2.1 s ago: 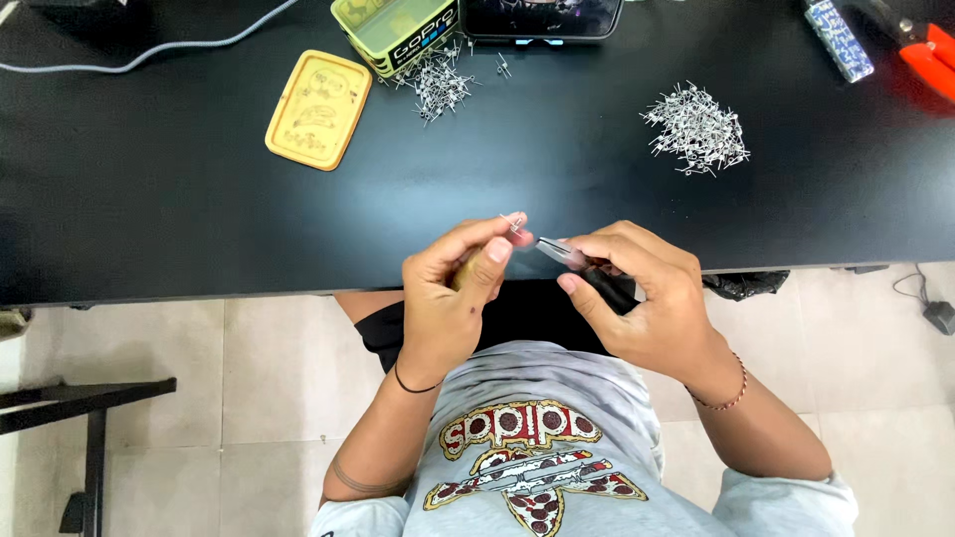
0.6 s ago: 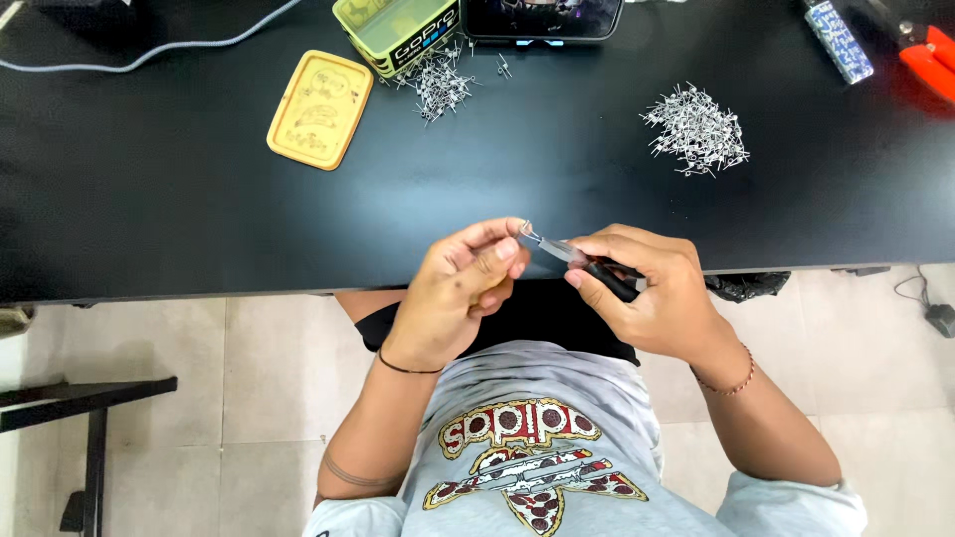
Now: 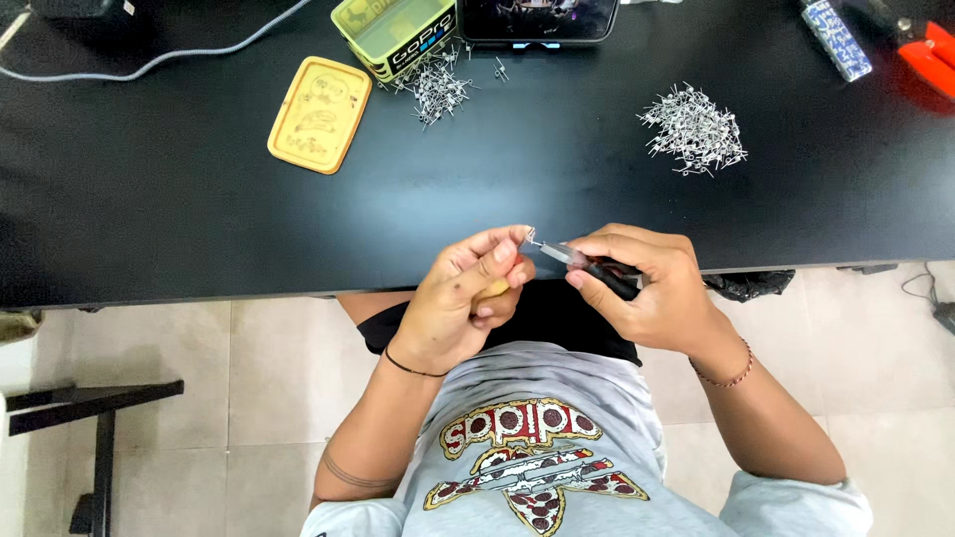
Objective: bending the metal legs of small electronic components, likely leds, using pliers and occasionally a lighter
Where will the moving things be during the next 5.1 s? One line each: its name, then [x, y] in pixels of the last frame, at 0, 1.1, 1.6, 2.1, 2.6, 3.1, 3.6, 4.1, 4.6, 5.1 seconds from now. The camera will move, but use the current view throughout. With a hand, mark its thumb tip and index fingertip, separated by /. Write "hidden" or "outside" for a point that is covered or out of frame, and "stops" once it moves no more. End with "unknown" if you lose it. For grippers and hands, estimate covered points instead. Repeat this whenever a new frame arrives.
black-handled flat-nose pliers: [591, 267] [594, 265] [617, 275] [596, 282] [588, 273] [574, 268] [588, 272] [578, 262] [618, 248] [717, 183]
wooden-handled awl with red collar: [494, 285] [489, 270] [484, 267] [483, 275] [475, 267] [472, 270] [469, 268] [476, 269] [450, 201] [448, 198]
small silver wire-legged component: [531, 237] [537, 235] [527, 240] [530, 250] [520, 230] [521, 233] [506, 226] [519, 233] [475, 151] hidden
left hand: [510, 244]/[531, 235] [532, 246]/[533, 229] [521, 250]/[524, 238] [523, 256]/[524, 248] [512, 236]/[518, 228] [514, 237]/[517, 230] [504, 234]/[502, 216] [515, 243]/[515, 232] [470, 170]/[459, 140] [476, 178]/[466, 149]
right hand: [569, 268]/[567, 260] [575, 266]/[567, 262] [589, 280]/[584, 253] [576, 283]/[567, 262] [579, 265]/[569, 241] [576, 265]/[555, 241] [582, 262]/[568, 238] [578, 258]/[558, 236] [606, 247]/[603, 222] [701, 188]/[694, 172]

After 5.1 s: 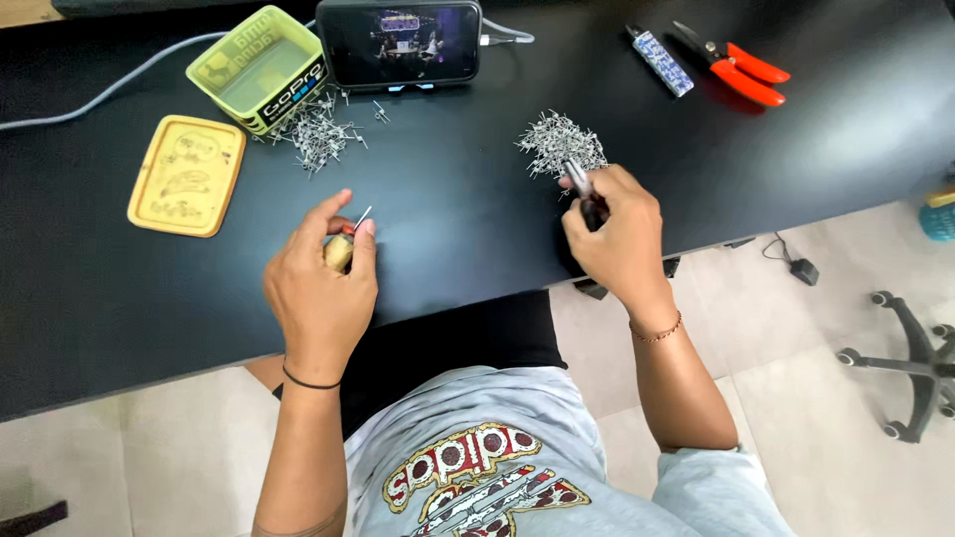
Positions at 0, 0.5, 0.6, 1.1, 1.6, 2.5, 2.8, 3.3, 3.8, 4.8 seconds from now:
black-handled flat-nose pliers: [588, 198] [596, 202] [588, 207] [537, 236] [508, 273] [472, 297] [472, 298] [480, 299] [466, 291] [472, 290]
wooden-handled awl with red collar: [340, 248] [341, 251] [341, 251] [409, 307] [405, 310] [361, 319] [367, 307] [359, 312] [355, 308] [369, 293]
small silver wire-legged component: hidden [545, 205] [545, 205] [486, 240] [452, 272] [412, 273] [413, 272] [411, 277] [392, 263] [402, 254]
left hand: [367, 223]/[351, 197] [365, 227]/[362, 214] [367, 230]/[364, 218] [451, 286]/[455, 256] [453, 280]/[449, 256] [398, 283]/[402, 274] [406, 276]/[415, 283] [394, 277]/[388, 259] [397, 283]/[391, 257] [395, 261]/[389, 249]
right hand: [576, 204]/[567, 191] [580, 205]/[570, 198] [572, 210]/[567, 205] [489, 239]/[488, 237] [459, 277]/[461, 271] [445, 307]/[440, 283] [450, 306]/[440, 281] [460, 307]/[445, 281] [442, 297]/[436, 280] [454, 298]/[445, 277]

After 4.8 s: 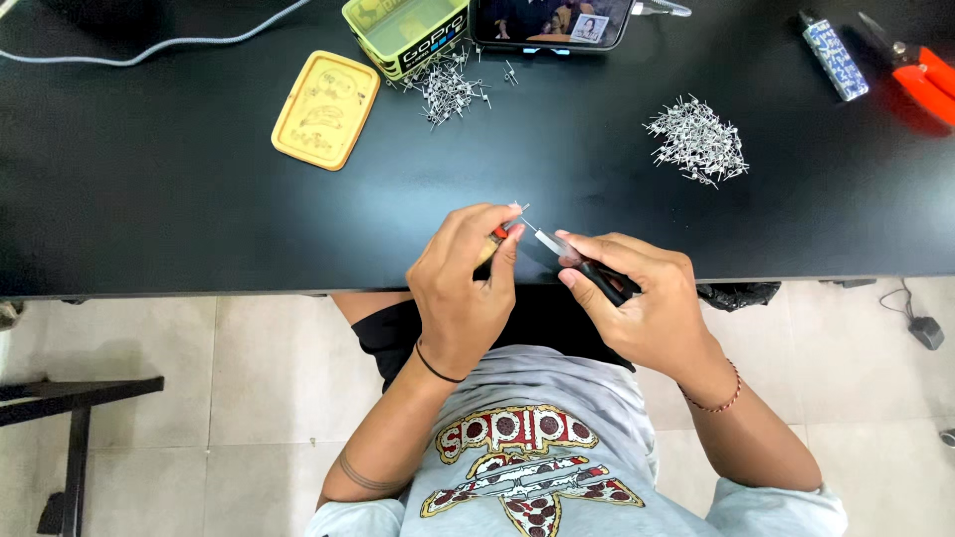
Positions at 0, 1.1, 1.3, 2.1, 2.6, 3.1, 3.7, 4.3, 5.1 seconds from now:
black-handled flat-nose pliers: [585, 265] [594, 269] [597, 265] [598, 267] [612, 275] [664, 232] [734, 196] [722, 223] [652, 264]
wooden-handled awl with red collar: [486, 248] [491, 267] [491, 267] [492, 269] [473, 265] [443, 210] [452, 217] [558, 278] [532, 275]
small silver wire-legged component: [522, 216] [539, 234] [546, 229] [546, 233] [527, 234] hidden hidden hidden hidden
small silver wire-legged component: hidden hidden hidden hidden hidden hidden hidden [657, 216] [591, 247]
left hand: [517, 221]/[516, 208] [527, 249]/[532, 230] [539, 237]/[544, 227] [541, 243]/[538, 221] [517, 235]/[520, 228] [467, 188]/[425, 112] [478, 197]/[465, 160] [606, 267]/[621, 236] [592, 259]/[596, 244]
right hand: [564, 271]/[560, 248] [575, 271]/[568, 256] [576, 269]/[572, 254] [578, 271]/[571, 254] [589, 280]/[586, 251] [649, 238]/[652, 228] [718, 195]/[721, 197] [659, 227]/[667, 214] [602, 264]/[604, 247]

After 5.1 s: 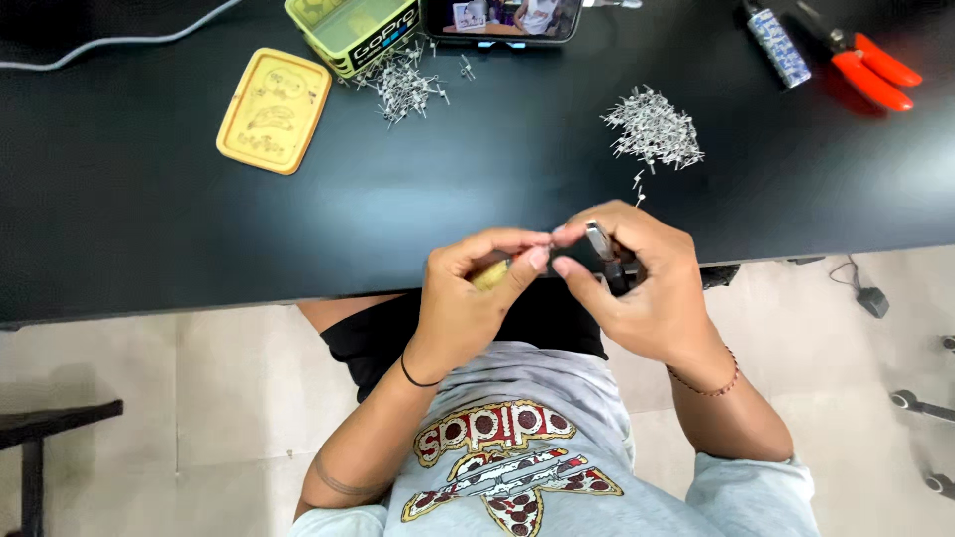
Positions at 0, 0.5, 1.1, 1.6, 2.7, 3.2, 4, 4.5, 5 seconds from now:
black-handled flat-nose pliers: [609, 257] [565, 265] [563, 267] [572, 269] [559, 260] [561, 265] [569, 263] stops
wooden-handled awl with red collar: [492, 273] [451, 271] [462, 265] [447, 268] [456, 250] [456, 277] [470, 259] [478, 283] [466, 263]
small silver wire-legged component: [549, 242] [505, 233] [509, 232] [500, 234] [496, 213] [503, 231] [510, 228] [516, 238] [518, 231]
left hand: [550, 254]/[554, 239] [494, 240]/[502, 226] [499, 232]/[495, 236] [485, 234]/[494, 218] [493, 225]/[486, 206] [482, 244]/[495, 228] [511, 245]/[492, 213] [492, 242]/[515, 238] [514, 236]/[511, 227]
right hand: [561, 259]/[561, 241] [537, 270]/[535, 239] [545, 271]/[535, 241] [551, 271]/[543, 241] [541, 267]/[534, 235] [544, 269]/[535, 240] [549, 269]/[539, 241] [546, 276]/[539, 248] [554, 274]/[543, 244]

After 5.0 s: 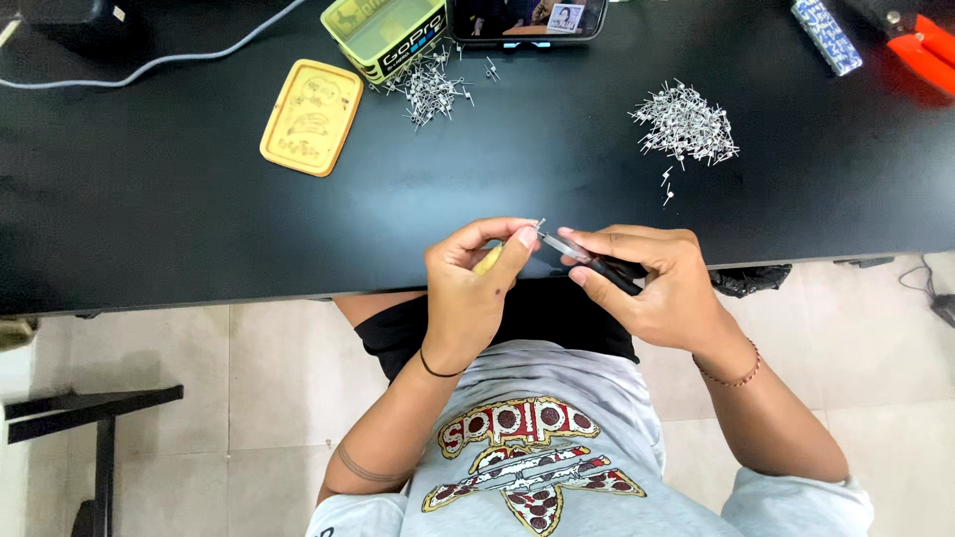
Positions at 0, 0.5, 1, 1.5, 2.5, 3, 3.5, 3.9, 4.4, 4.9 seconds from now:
black-handled flat-nose pliers: [592, 261] [603, 260] [601, 260] [589, 251] [589, 249] [610, 341] [582, 363] [580, 358] [649, 278] [709, 195]
wooden-handled awl with red collar: [488, 260] [481, 256] [482, 254] [480, 256] [486, 265] [485, 318] [485, 345] [484, 343] [416, 210] [460, 238]
small silver wire-legged component: [539, 228] [529, 224] [527, 222] [527, 219] [530, 229] [515, 345] [522, 372] [519, 369] hidden hidden
left hand: [535, 234]/[533, 225] [523, 231]/[523, 219] [521, 230]/[521, 218] [520, 223]/[521, 214] [525, 240]/[522, 229] [518, 341]/[509, 321] [525, 372]/[515, 363] [522, 368]/[511, 358] [441, 183]/[390, 122] [497, 220]/[496, 201]
right hand: [574, 272]/[563, 242] [580, 266]/[573, 237] [576, 270]/[568, 235] [578, 248]/[572, 234] [594, 243]/[576, 228] [592, 342]/[582, 311] [584, 362]/[569, 341] [587, 363]/[569, 336] [631, 275]/[633, 241] [683, 192]/[699, 195]

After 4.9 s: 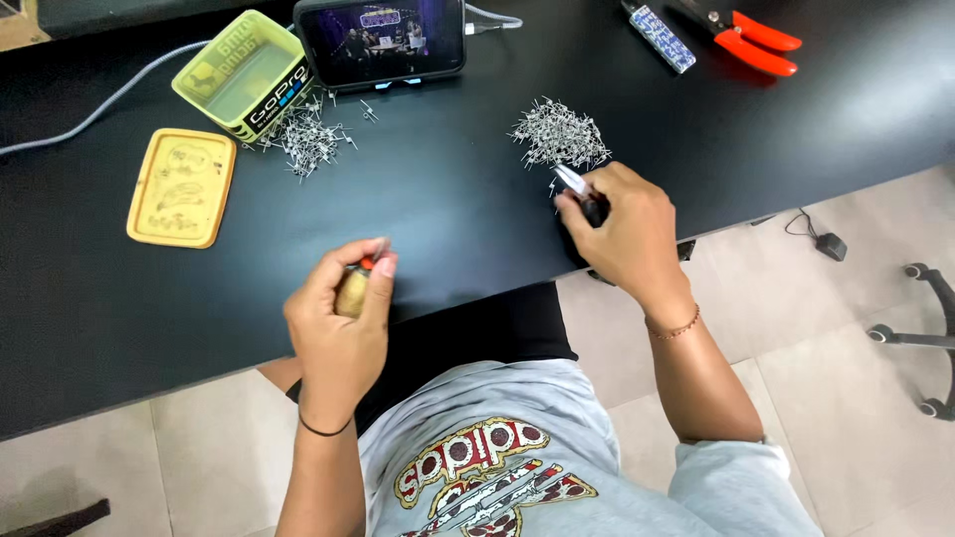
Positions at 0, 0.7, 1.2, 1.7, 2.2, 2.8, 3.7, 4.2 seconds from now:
black-handled flat-nose pliers: [586, 198] [573, 213] [514, 265] [467, 280] [466, 287] [477, 288] [462, 283] [467, 274]
wooden-handled awl with red collar: [354, 288] [414, 301] [408, 306] [354, 311] [358, 314] [363, 307] [358, 305] [364, 290]
small silver wire-legged component: hidden [524, 214] [454, 269] [397, 267] [403, 270] [412, 270] [393, 259] [397, 242]
left hand: [388, 262]/[383, 243] [448, 277]/[460, 252] [455, 282]/[443, 251] [384, 275]/[391, 266] [390, 277]/[404, 264] [404, 273]/[411, 277] [396, 280]/[392, 251] [393, 256]/[384, 237]
right hand: [564, 200]/[578, 200] [531, 213]/[529, 208] [459, 269]/[461, 265] [446, 290]/[430, 260] [444, 292]/[429, 267] [456, 297]/[435, 268] [436, 289]/[429, 262] [451, 284]/[439, 258]

